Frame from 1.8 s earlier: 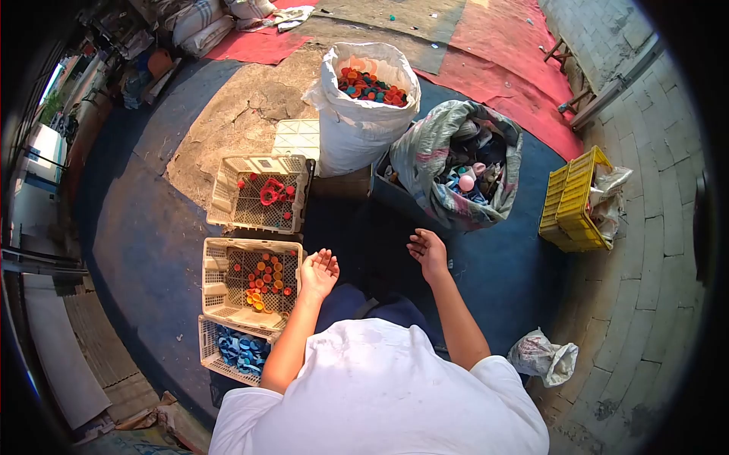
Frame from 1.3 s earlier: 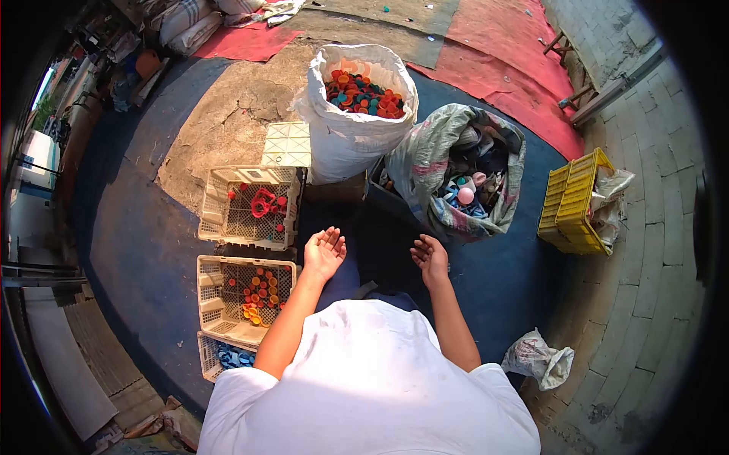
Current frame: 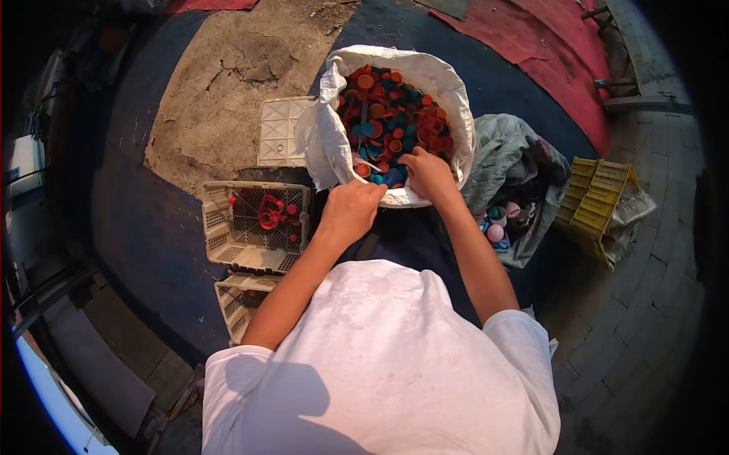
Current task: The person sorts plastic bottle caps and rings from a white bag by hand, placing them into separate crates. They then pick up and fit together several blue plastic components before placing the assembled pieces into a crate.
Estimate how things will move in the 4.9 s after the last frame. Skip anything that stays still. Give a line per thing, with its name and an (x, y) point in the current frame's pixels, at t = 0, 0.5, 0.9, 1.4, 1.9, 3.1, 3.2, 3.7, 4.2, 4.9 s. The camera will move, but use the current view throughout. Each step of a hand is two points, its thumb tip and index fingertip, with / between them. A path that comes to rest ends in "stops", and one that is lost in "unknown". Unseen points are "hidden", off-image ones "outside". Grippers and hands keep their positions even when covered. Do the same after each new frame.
dark blue round lid with spout: hidden (394, 178) (405, 153) (399, 160) (362, 182) (358, 172) (360, 173) (364, 177) (360, 181) (357, 179)
light blue flip cap: hidden hidden hidden hidden hidden (418, 139) (415, 138) (363, 162) (354, 162) (355, 160)
left hand: (375, 205)/(383, 188) (378, 219)/(375, 213) (383, 203)/(384, 192) (368, 131)/(394, 128) (341, 151)/(361, 140) (339, 144)/(359, 134) (341, 142)/(362, 133) (326, 143)/(354, 133) (327, 149)/(346, 137) (328, 149)/(344, 138)
right hand: (410, 169)/(402, 162) (405, 162)/(401, 160) (414, 161)/(412, 156) (418, 175)/(410, 167) (403, 177)/(396, 160) (418, 157)/(423, 145) (412, 161)/(421, 143) (375, 185)/(372, 147) (402, 185)/(400, 170) (426, 159)/(428, 150)

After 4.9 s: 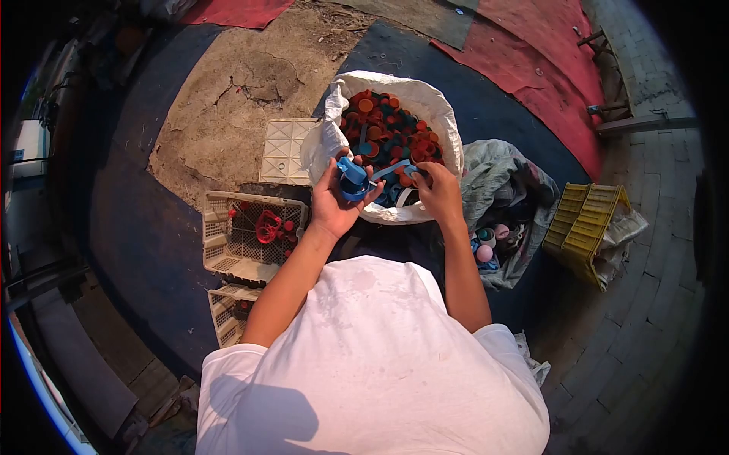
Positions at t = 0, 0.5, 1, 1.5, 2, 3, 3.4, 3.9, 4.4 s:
dark blue round lid with spout: (353, 189) (360, 187) (363, 172) (368, 167) (357, 160) (346, 164) (346, 164) (360, 158) (362, 147)
light blue flip cap: (352, 172) (360, 169) (367, 162) (373, 160) (362, 151) (351, 152) (352, 153) (367, 147) (367, 136)
blue cap with long strap: (407, 173) (403, 159) (343, 204) (355, 197) (345, 190) (337, 192) (338, 194) (349, 185) (355, 178)
blue cap with loop: hidden hidden hidden hidden hidden hidden (389, 178) (424, 159) (386, 158)
left hand: (329, 160)/(343, 152) (333, 160)/(352, 147) (310, 167)/(348, 155) (324, 161)/(357, 150) (317, 154)/(343, 141) (306, 159)/(330, 143) (306, 160)/(333, 144) (321, 152)/(346, 139) (324, 145)/(352, 132)
right hand: (416, 175)/(419, 167) (415, 158)/(417, 144) (353, 212)/(349, 190) (361, 205)/(360, 181) (393, 188)/(393, 176) (382, 199)/(374, 182) (389, 187)/(395, 172) (433, 163)/(425, 145) (395, 159)/(389, 138)

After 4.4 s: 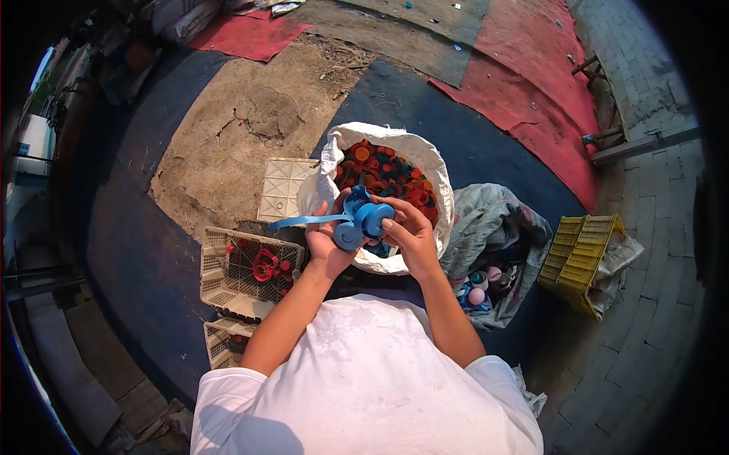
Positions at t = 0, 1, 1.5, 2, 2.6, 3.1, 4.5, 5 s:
blue cap with long strap: (347, 235) (347, 230) (348, 224) (341, 237) (296, 295) (259, 392) (266, 448) (250, 440)
blue cap with loop: (377, 220) (354, 204) (360, 196) (343, 205) (292, 270) (247, 378) (253, 443) (241, 435)
left hand: (319, 202)/(346, 190) (317, 193)/(345, 184) (317, 191)/(340, 173) (310, 209)/(325, 186) (275, 284)/(271, 266) (244, 388)/(234, 376) (261, 449)/(256, 444) (244, 440)/(240, 435)
right hand: (385, 222)/(380, 200) (355, 222)/(362, 192) (382, 191)/(377, 162) (355, 199)/(362, 168) (281, 277)/(288, 236) (242, 391)/(225, 360) (253, 450)/(241, 439) (240, 443)/(231, 426)

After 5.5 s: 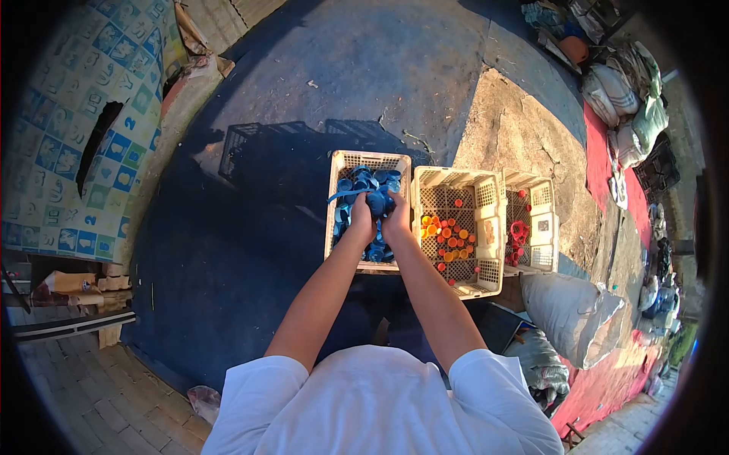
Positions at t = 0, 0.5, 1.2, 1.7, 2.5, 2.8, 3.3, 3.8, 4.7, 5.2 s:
blue lid with white band: hidden hidden hidden hidden hidden hidden (602, 346) (594, 344) (581, 340) (596, 341)
left hand: (363, 190)/(374, 191) (352, 190)/(366, 194) (342, 262)/(347, 261) (422, 259)/(427, 261) (559, 331)/(559, 335) (575, 338)/(571, 340) (597, 338)/(604, 340) (591, 323)/(593, 331) (593, 327)/(594, 333) (609, 331)/(611, 328)
right hand: (391, 190)/(389, 189) (404, 191)/(400, 188) (473, 302)/(467, 297) (504, 357)/(500, 351) (533, 393)/(533, 389) (530, 392)/(528, 389) (595, 361)/(598, 359) (591, 341)/(593, 337) (581, 344)/(584, 336) (596, 343)/(595, 344)

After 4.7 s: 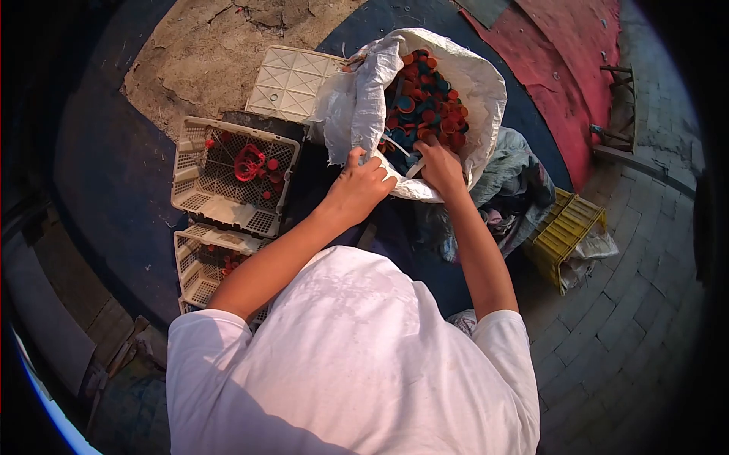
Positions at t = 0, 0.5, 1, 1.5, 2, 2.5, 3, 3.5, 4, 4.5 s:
blue lid with white band: (415, 166) (435, 147) (443, 131) (425, 138) (414, 126) (418, 120) (426, 126) (395, 117) stops
light blue cap with tab: hidden (443, 135) (452, 126) (445, 121) (458, 126) (475, 140) (406, 150) (383, 146) stops
left hand: (372, 188)/(391, 181) (398, 169)/(403, 147) (428, 114)/(433, 114) (423, 115)/(424, 109) (399, 96)/(422, 99) (404, 90)/(426, 94) (409, 97)/(428, 99) (375, 91)/(404, 89) (372, 92)/(399, 87) (368, 86)/(395, 83)
right hand: (428, 162)/(417, 147) (438, 149)/(445, 142) (441, 138)/(450, 133) (449, 128)/(450, 127) (474, 130)/(462, 117) (487, 156)/(483, 126) (386, 172)/(409, 133) (451, 146)/(448, 139) (417, 163)/(418, 162) (461, 143)/(449, 145)

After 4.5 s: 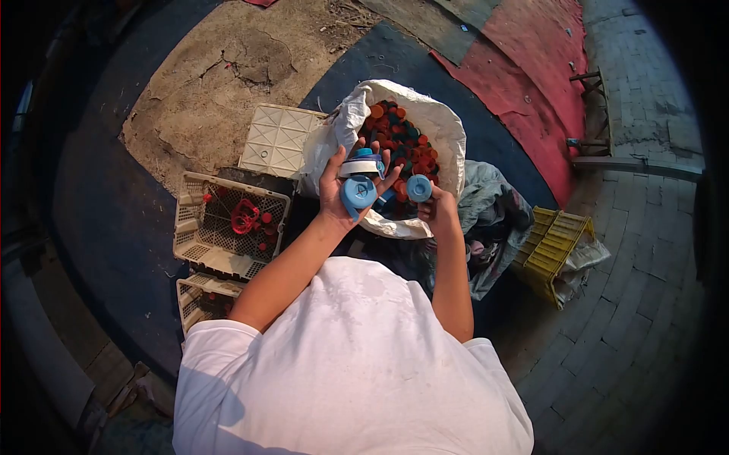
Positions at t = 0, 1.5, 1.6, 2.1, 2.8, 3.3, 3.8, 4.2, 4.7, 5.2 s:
blue lid with white band: (362, 166) (319, 178) (308, 186) (256, 264) (240, 383) (254, 401) (246, 397) stops
light blue cap with tab: (359, 192) (323, 210) (315, 217) (271, 291) (258, 397) (264, 410) hidden hidden hidden hidden
small light blue cap with strap: (419, 188) (344, 190) (331, 195) (272, 271) (246, 390) (254, 406) hidden hidden hidden hidden
left hand: (340, 147)/(362, 141) (280, 168)/(301, 152) (271, 182)/(289, 164) (228, 281)/(230, 257) (235, 400)/(229, 395) (256, 417)/(249, 411) (247, 410)/(241, 406) (240, 410)/(238, 407) (242, 406)/(242, 402) (248, 403)/(247, 399)
right hand: (429, 183)/(419, 187) (355, 167)/(343, 149) (340, 174)/(328, 159) (262, 257)/(251, 248) (236, 388)/(230, 382) (243, 409)/(242, 406) (236, 405)/(236, 401) (232, 401)/(230, 393) (229, 395)/(232, 386) (238, 389)/(240, 385)

